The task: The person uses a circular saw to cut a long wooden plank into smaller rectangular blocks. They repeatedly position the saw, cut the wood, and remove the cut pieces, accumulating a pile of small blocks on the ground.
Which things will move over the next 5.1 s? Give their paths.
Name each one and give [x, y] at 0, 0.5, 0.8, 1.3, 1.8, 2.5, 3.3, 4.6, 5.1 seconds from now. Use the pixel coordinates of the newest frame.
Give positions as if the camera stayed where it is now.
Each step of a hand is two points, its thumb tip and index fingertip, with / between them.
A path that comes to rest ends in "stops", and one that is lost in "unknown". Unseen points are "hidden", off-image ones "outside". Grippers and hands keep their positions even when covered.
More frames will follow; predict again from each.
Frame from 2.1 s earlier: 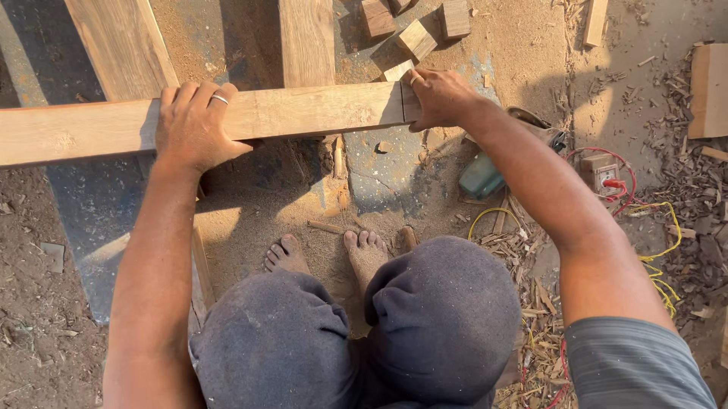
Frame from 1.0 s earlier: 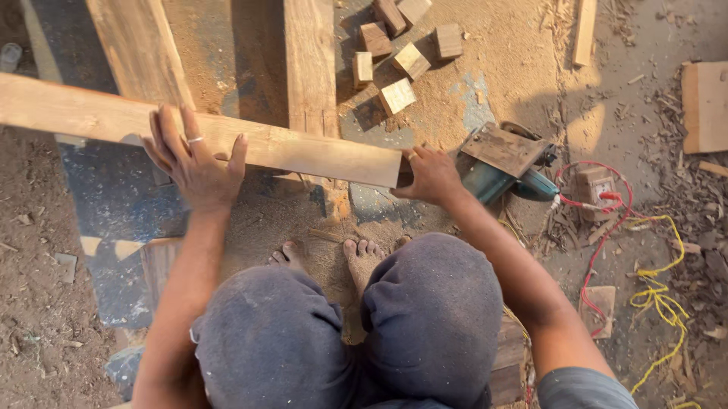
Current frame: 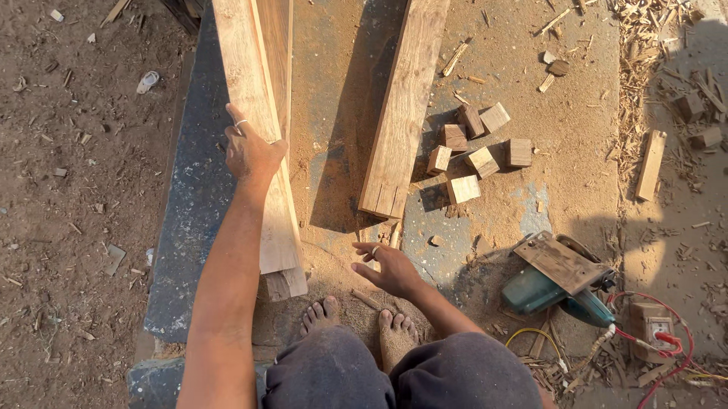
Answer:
long wooden plank: [253, 114] [248, 79] [248, 61] [251, 123] [242, 149] [269, 148] [281, 177] [295, 176] [294, 177]
teal circular saw: [555, 281] [555, 281] [555, 281] [555, 281] [555, 281] [555, 281] [555, 281] [536, 271] [508, 246]
small wooden block: [439, 159] [439, 159] [439, 159] [439, 159] [439, 159] [437, 167] [566, 95] stops
left hand: [284, 142]/[219, 99] [273, 107]/[217, 43] [272, 80]/[209, 37] [252, 156]/[224, 105] [232, 183]/[237, 123] [253, 167]/[279, 129] [307, 211]/[307, 161] [347, 211]/[328, 152] [350, 211]/[331, 152]
right hand: [350, 268]/[355, 246] [382, 261]/[383, 247] [398, 261]/[399, 251] [407, 260]/[407, 251] [423, 253]/[427, 243] [429, 184]/[431, 156] [626, 314]/[608, 325] [614, 258]/[579, 259] [583, 216]/[541, 229]

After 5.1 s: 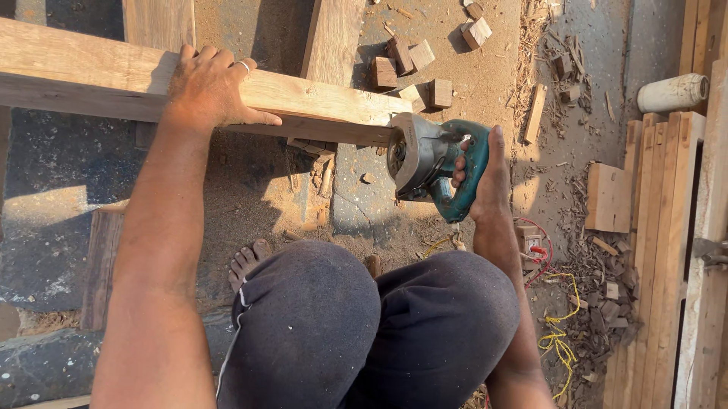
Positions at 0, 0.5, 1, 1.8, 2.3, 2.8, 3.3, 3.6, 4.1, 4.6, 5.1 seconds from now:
long wooden plank: [205, 91] [201, 91] [197, 92] [195, 89] [194, 91] [191, 90] [191, 92] [189, 93] [187, 92] [182, 98] [207, 86]
teal circular saw: [436, 165] [437, 161] [438, 159] [436, 147] [436, 139] [438, 132] [435, 123] [435, 117] [433, 89] [443, 61] [451, 186]
left hand: [278, 135]/[249, 65] [280, 132]/[251, 62] [279, 132]/[253, 64] [281, 134]/[254, 66] [283, 132]/[255, 64] [282, 134]/[257, 66] [280, 133]/[254, 67] [281, 132]/[255, 68] [278, 130]/[255, 68] [272, 140]/[255, 74] [279, 117]/[248, 56]
right hand: [501, 130]/[465, 147] [501, 129]/[464, 139] [502, 126]/[465, 139] [502, 112]/[467, 131] [498, 103]/[464, 118] [501, 94]/[467, 114] [497, 84]/[467, 106] [490, 76]/[463, 95] [460, 62]/[458, 70] [483, 42]/[475, 48] [486, 188]/[484, 191]

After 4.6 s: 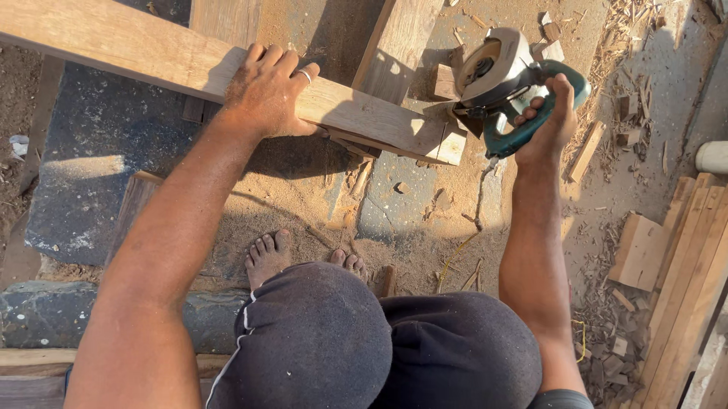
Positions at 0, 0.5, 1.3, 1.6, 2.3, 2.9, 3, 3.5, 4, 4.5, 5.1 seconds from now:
long wooden plank: [233, 77] [261, 70] [280, 59] [266, 92] [268, 92] [267, 90] [261, 88] [266, 91] [264, 90] [264, 102] [269, 70]
teal circular saw: [512, 91] [482, 215] [483, 237] [493, 236] stops
small pale wooden block: [471, 129] [471, 129] [471, 129] [471, 129] [456, 142] [486, 117] [481, 116] [469, 122] [457, 127] stops
small wooden block: hidden hidden hidden hidden hidden hidden hidden [436, 139] hidden hidden [410, 150]
left hand: [314, 137]/[311, 66] [326, 116]/[307, 46] [326, 61]/[290, 36] [309, 96]/[275, 71] [312, 96]/[283, 71] [315, 93]/[285, 68] [318, 87]/[287, 60] [315, 85]/[286, 59] [272, 148]/[310, 67] [280, 137]/[293, 70] [279, 118]/[284, 42]
right hand: [560, 80]/[548, 83] [518, 225]/[516, 228] [524, 263]/[505, 259] [548, 266]/[546, 267] [426, 148]/[447, 143] [454, 132]/[476, 112] [449, 129]/[477, 113] [462, 131]/[469, 122] [428, 152]/[425, 143] [456, 138]/[430, 143] [396, 159]/[420, 150]

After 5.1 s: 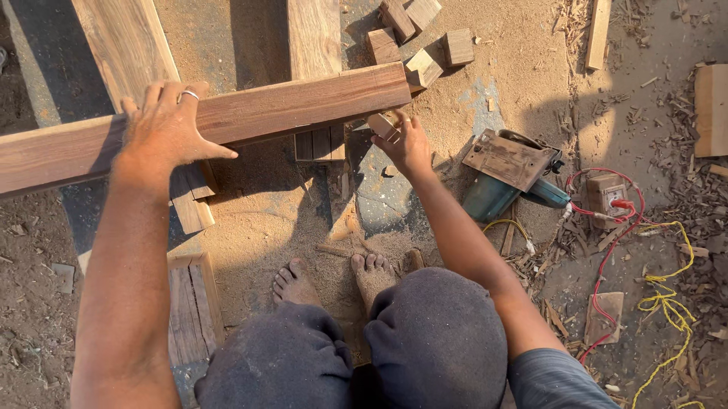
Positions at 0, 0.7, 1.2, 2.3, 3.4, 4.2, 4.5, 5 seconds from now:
long wooden plank: [205, 125] [211, 156] [192, 153] [196, 141] [206, 142] [202, 144] stops
teal circular saw: [510, 175] [510, 175] [510, 177] [440, 171] [437, 171] [430, 163] [430, 156] [427, 146]
small wooden block: [382, 126] [413, 168] stops
left hand: [235, 163]/[205, 94] [246, 189]/[229, 117] [283, 170]/[249, 105] [289, 162]/[249, 99] stops
right hand: [373, 141]/[396, 119] [589, 179]/[604, 176] [566, 177]/[546, 174] [527, 106]/[478, 127] [515, 107]/[475, 125] [511, 96]/[475, 119] [510, 89]/[478, 117] [507, 76]/[474, 100]

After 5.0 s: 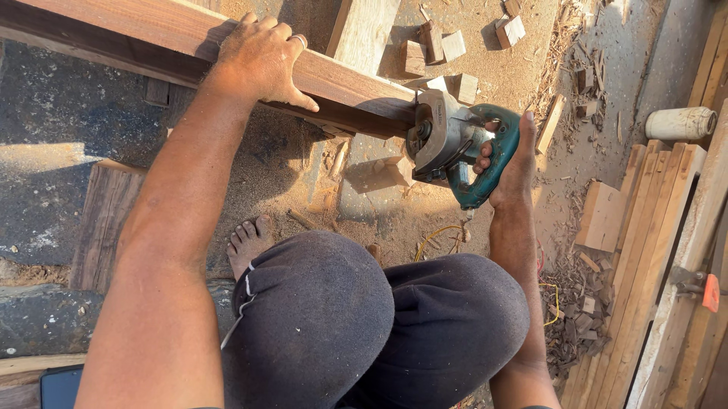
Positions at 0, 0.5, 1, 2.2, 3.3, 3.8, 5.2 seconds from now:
long wooden plank: [222, 57] [221, 57] [219, 52] [214, 54] [224, 65] [249, 75] [239, 55]
teal circular saw: [461, 144] [462, 136] [465, 129] [466, 96] [460, 190] [472, 205] [487, 204]
small wooden block: [399, 170] [399, 170] [399, 170] [399, 170] [399, 170] [399, 170] [414, 189]
left hand: [311, 117]/[294, 42] [311, 117]/[296, 43] [313, 118]/[298, 44] [309, 112]/[299, 43] [300, 122]/[288, 53] [285, 125]/[278, 57] [323, 82]/[284, 52]
right hand: [533, 116]/[494, 127] [534, 107]/[495, 124] [535, 96]/[497, 117] [503, 70]/[495, 78] [497, 190]/[493, 193] [503, 224]/[492, 221] [419, 185]/[426, 178]

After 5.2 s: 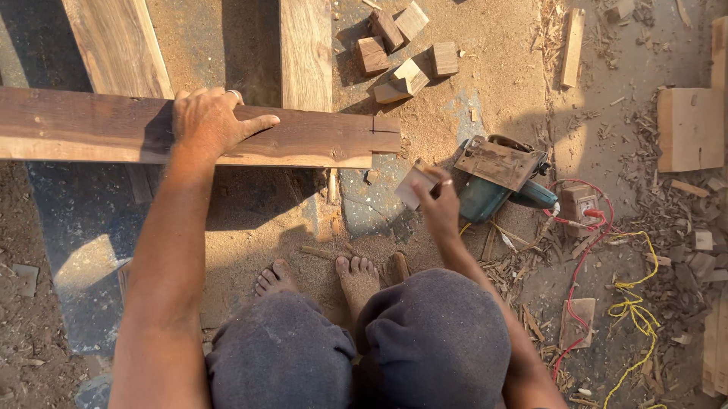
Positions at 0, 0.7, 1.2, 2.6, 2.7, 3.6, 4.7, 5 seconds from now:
long wooden plank: [196, 132] [206, 136] [195, 136] [189, 132] [169, 129] [199, 134] [219, 137] [219, 135]
small wooden block: [416, 185] [413, 131] [425, 103] [425, 103] [425, 103] [417, 106] [474, 121] [438, 87]
left hand: [279, 123]/[238, 108] [273, 121]/[240, 112] [271, 124]/[242, 121] [268, 118]/[241, 113] [267, 117]/[240, 112] [268, 116]/[238, 118] stops
right hand: [415, 182]/[425, 170] [436, 109]/[435, 96] [372, 81]/[371, 78] [359, 125]/[382, 157] [359, 125]/[376, 154] [405, 121]/[424, 82] [470, 146]/[494, 121] [449, 101]/[453, 79]

